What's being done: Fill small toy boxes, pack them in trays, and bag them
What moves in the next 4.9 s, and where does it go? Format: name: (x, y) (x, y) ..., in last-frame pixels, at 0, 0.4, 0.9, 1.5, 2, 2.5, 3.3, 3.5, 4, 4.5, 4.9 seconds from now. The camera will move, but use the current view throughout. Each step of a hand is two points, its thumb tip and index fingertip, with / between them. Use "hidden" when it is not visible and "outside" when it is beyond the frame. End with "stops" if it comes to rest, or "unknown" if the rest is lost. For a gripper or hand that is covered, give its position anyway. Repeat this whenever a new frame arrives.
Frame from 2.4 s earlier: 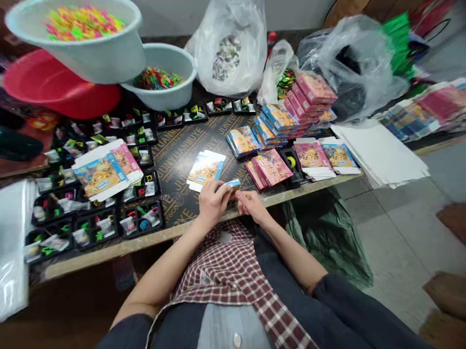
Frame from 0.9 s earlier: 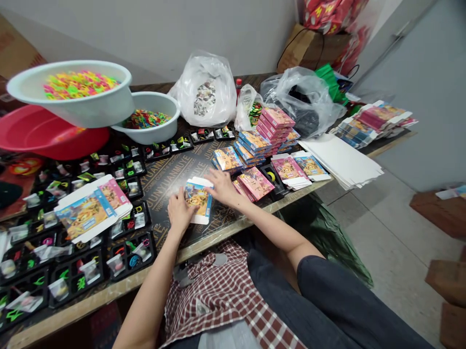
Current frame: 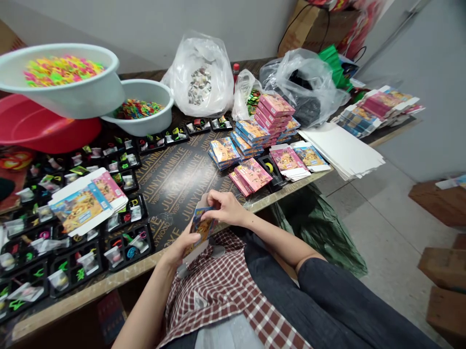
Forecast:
blue toy box: (199, 231) (192, 218) (195, 212) (195, 212) (193, 217) (202, 212) (207, 211) (206, 211) (201, 215) (200, 210) (194, 201)
left hand: (198, 227)/(207, 213) (200, 226)/(199, 215) (178, 202)/(186, 201) (187, 207)/(189, 212) (192, 220)/(190, 218) (191, 214)/(203, 207) (195, 213)/(210, 200) (195, 213)/(210, 200) (195, 215)/(201, 206) (200, 213)/(204, 209) (195, 213)/(205, 201)
right hand: (195, 218)/(213, 209) (207, 212)/(196, 199) (202, 201)/(201, 204) (209, 197)/(203, 203) (206, 212)/(200, 212) (286, 176)/(283, 169) (287, 184)/(286, 187) (285, 187)/(286, 191) (221, 214)/(213, 214) (205, 211)/(206, 222) (206, 138)/(208, 136)

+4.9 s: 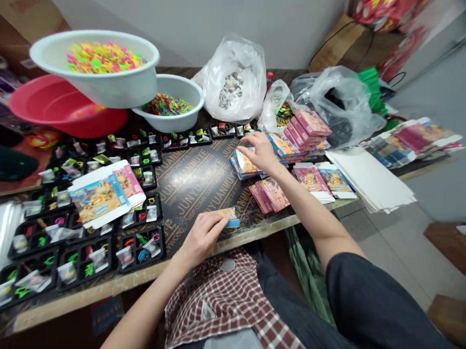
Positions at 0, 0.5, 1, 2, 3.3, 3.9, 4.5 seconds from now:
blue toy box: (224, 218) (194, 200) (196, 202) (196, 215) (212, 216) (228, 226) (227, 228)
small black tray of toys: (245, 129) (245, 129) (246, 132) (245, 129) (228, 202) (225, 214) hidden
left hand: (218, 227)/(233, 218) (185, 225)/(200, 217) (205, 208)/(199, 187) (201, 223)/(211, 196) (218, 228)/(213, 197) (220, 221)/(224, 218) (220, 223)/(218, 225)
right hand: (237, 146)/(238, 144) (249, 141)/(243, 125) (247, 142)/(240, 125) (248, 139)/(236, 115) (234, 203)/(230, 195) (231, 203)/(230, 204) (238, 211)/(235, 211)

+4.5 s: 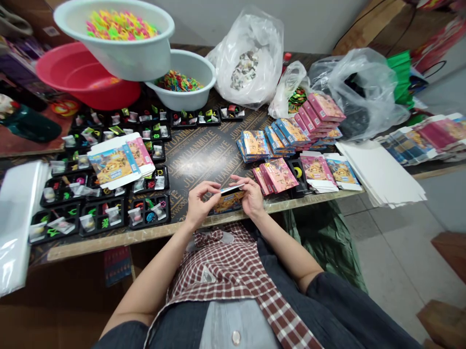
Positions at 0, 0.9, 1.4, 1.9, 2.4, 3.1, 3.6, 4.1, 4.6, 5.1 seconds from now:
blue toy box: (228, 198) (228, 197) (234, 189) (234, 188) (236, 188) (239, 191) (240, 189) (237, 189) (232, 184) (259, 138)
left hand: (222, 191)/(220, 194) (218, 195)/(219, 199) (231, 187)/(246, 178) (232, 190)/(250, 182) (237, 190)/(246, 184) (233, 192)/(241, 189) (239, 193)/(243, 191) (247, 192)/(245, 194) (241, 179)/(244, 174) (261, 146)/(270, 147)
right hand: (239, 185)/(237, 185) (235, 191)/(235, 191) (312, 182)/(312, 178) (306, 184)/(305, 186) (306, 193)/(304, 198) (251, 196)/(240, 195) (243, 193)/(237, 194) (249, 193)/(238, 195) (354, 168)/(349, 167) (365, 178)/(370, 178)

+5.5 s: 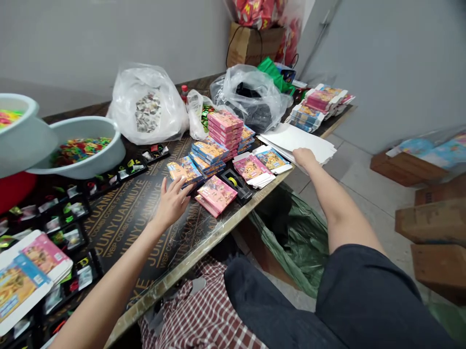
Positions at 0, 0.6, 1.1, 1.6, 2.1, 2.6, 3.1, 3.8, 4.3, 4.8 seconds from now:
white cardboard display tray: (300, 142) (306, 138) (47, 178) (94, 276) (163, 259) (168, 260) (170, 260) (175, 265) (174, 266) (96, 214)
left hand: (187, 194)/(194, 187) (180, 212)/(186, 204) (133, 226)/(134, 195) (44, 322)/(62, 295) (140, 258)/(136, 250) (134, 243)/(123, 229) (123, 238)/(115, 236) (134, 242)/(133, 242) (137, 242)/(143, 238) (37, 281)/outside
right hand: (297, 156)/(295, 156) (319, 143)/(319, 143) (167, 267)/(157, 250) (151, 225)/(162, 219) (172, 240)/(174, 230) (157, 216)/(160, 210) (161, 211)/(168, 200) (167, 218)/(169, 215) (161, 222)/(155, 220) outside/(94, 327)

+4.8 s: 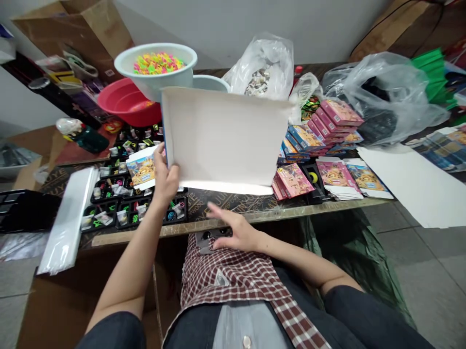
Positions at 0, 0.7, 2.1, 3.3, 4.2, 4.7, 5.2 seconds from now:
blue toy box: (270, 145) (270, 145) (270, 145) (270, 145) (270, 134) (258, 133) (236, 142)
white cardboard display tray: (224, 141) (231, 205) (238, 226) (231, 190) stops
stack of blue toy boxes: (268, 151) (268, 151) (268, 151) (272, 147) (268, 138) (258, 138) (237, 131)
left hand: (178, 166)/(167, 142) (212, 188)/(205, 171) (216, 195)/(213, 197) (270, 137)/(264, 141) (250, 127)/(258, 143) (257, 135)/(255, 137) (235, 140)/(239, 112)
right hand: (212, 248)/(204, 209) (252, 183)/(251, 181) (247, 194)/(244, 192) (300, 147)/(305, 131) (268, 144)/(279, 138) (272, 127)/(276, 124) (268, 127)/(258, 129)

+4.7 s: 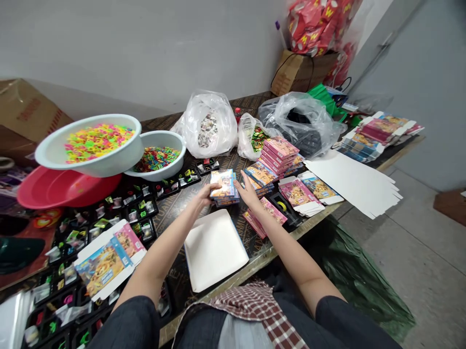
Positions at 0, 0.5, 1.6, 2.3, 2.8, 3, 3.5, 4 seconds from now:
blue toy box: (223, 182) (205, 197) (198, 212) hidden hidden hidden hidden hidden
stack of blue toy boxes: (224, 189) (203, 189) (196, 200) (200, 277) (208, 271) stops
stack of blue toy boxes: (258, 178) (258, 178) (258, 178) (258, 178) (258, 178) (258, 178) (257, 181) (236, 173)
left hand: (223, 185)/(222, 184) (203, 198)/(200, 167) (194, 216)/(192, 177) (196, 223)/(197, 226) (205, 218)/(205, 234) (232, 192)/(228, 199) (253, 176)/(250, 183) (235, 176)/(229, 168)
right hand: (233, 179)/(236, 170) (230, 177)/(222, 175) (199, 212)/(199, 173) (205, 294)/(174, 264) (211, 247)/(209, 215) (269, 178)/(269, 178) (262, 172)/(262, 187) unknown

